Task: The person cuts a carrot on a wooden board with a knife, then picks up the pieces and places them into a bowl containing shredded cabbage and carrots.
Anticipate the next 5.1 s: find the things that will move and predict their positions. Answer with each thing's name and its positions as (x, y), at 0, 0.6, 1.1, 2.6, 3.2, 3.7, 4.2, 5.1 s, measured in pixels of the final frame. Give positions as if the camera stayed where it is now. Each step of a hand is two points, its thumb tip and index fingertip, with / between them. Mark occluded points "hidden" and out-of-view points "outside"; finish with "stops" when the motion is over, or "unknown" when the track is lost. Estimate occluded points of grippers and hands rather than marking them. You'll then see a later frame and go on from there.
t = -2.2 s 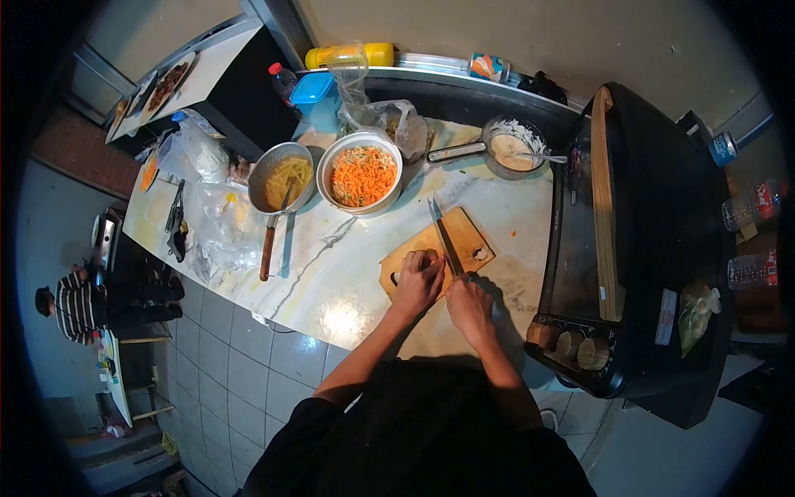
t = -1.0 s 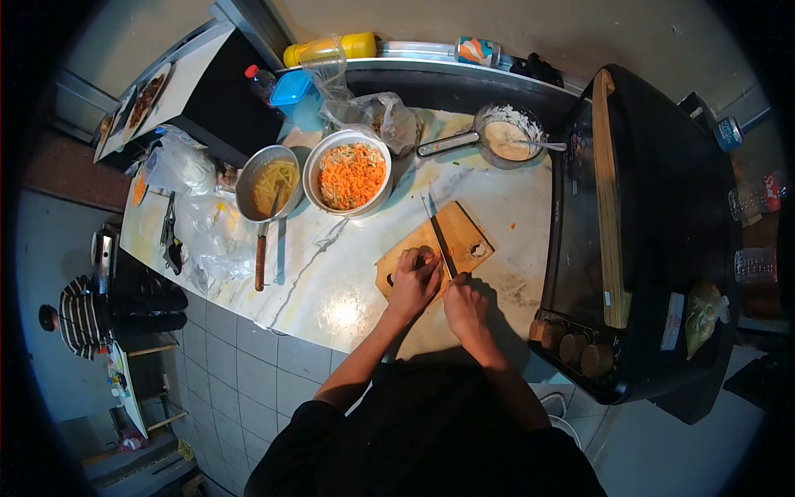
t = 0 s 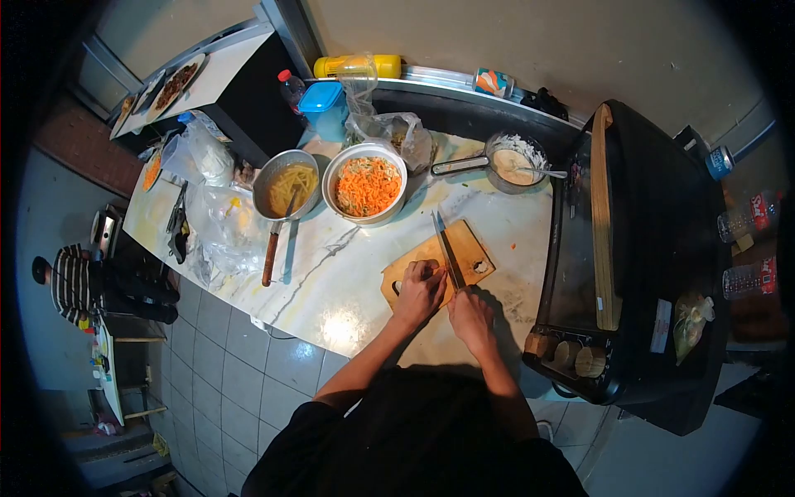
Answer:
left hand: (443, 276)/(443, 267) (443, 276)/(442, 268) (443, 277)/(444, 267) (437, 267)/(437, 262) (436, 268)/(436, 259) (432, 265)/(428, 256) (432, 266)/(428, 257) (423, 267)/(421, 256)
right hand: (453, 296)/(463, 297) (446, 297)/(456, 297) (445, 297)/(457, 296) (452, 300)/(464, 300) (464, 297)/(472, 303) (447, 301)/(453, 307) (442, 298)/(448, 304) (440, 298)/(445, 301)

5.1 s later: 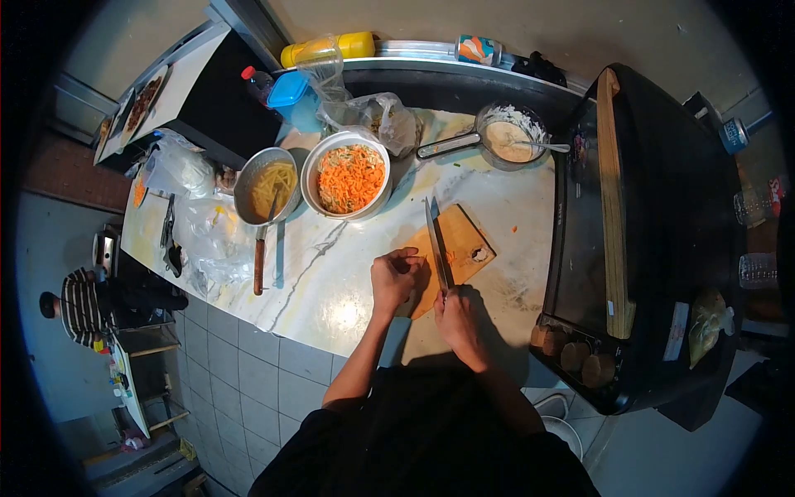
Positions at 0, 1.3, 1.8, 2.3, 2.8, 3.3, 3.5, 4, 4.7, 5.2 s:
long kitchen knife: (437, 252) (456, 254) (450, 253) (363, 197) (355, 188) (366, 195) (399, 231) (460, 268) (461, 255) (444, 255)
small carrot piece: (424, 261) (443, 256) (447, 254) (361, 197) (345, 182) hidden hidden hidden hidden hidden
left hand: (417, 260)/(414, 249) (447, 263)/(444, 247) (442, 261)/(442, 247) (361, 205)/(357, 194) (345, 191)/(338, 177) (333, 182)/(333, 169) (358, 192)/(371, 178) (455, 255)/(453, 240) (344, 177)/(342, 161) (371, 220)/(367, 205)
right hand: (438, 292)/(444, 294) (457, 292)/(465, 290) (448, 293)/(457, 292) (377, 244)/(390, 240) (371, 216)/(380, 215) (391, 237)/(403, 240) (416, 260)/(428, 261) (469, 310)/(477, 311) (466, 303)/(473, 304) (456, 302)/(463, 300)

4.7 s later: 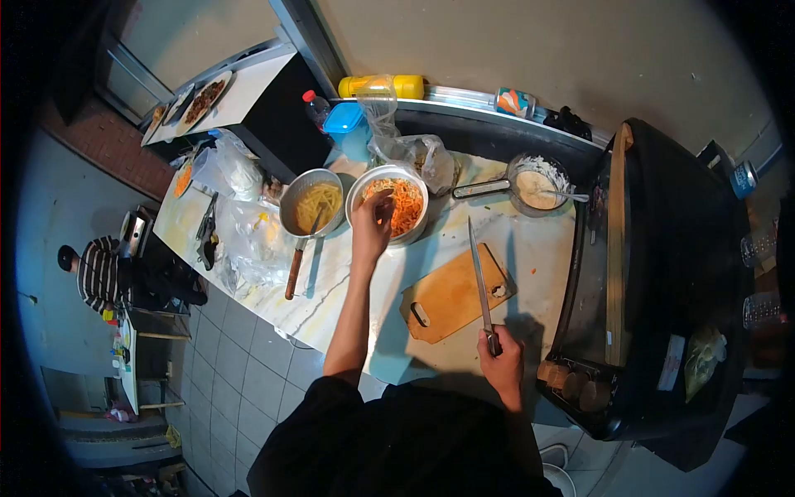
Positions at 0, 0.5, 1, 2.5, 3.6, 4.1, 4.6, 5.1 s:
long kitchen knife: (482, 286) (467, 285) (463, 289) (467, 291) (483, 282) (491, 279) (483, 302) (478, 294)
small carrot piece: hidden hidden hidden (456, 290) (467, 273) (466, 286) (464, 298) (463, 297)
left hand: (387, 205)/(387, 191) (407, 245)/(405, 232) (406, 205)/(406, 201) (452, 289)/(454, 285) (470, 272)/(471, 267) (470, 259)/(469, 255) (463, 293)/(463, 288) (462, 295)/(464, 288)
right hand: (482, 329)/(488, 331) (473, 329)/(479, 328) (463, 326)/(469, 326) (466, 327)/(471, 330) (478, 315)/(483, 320) (485, 312)/(490, 314) (475, 336)/(482, 338) (471, 329)/(479, 328)

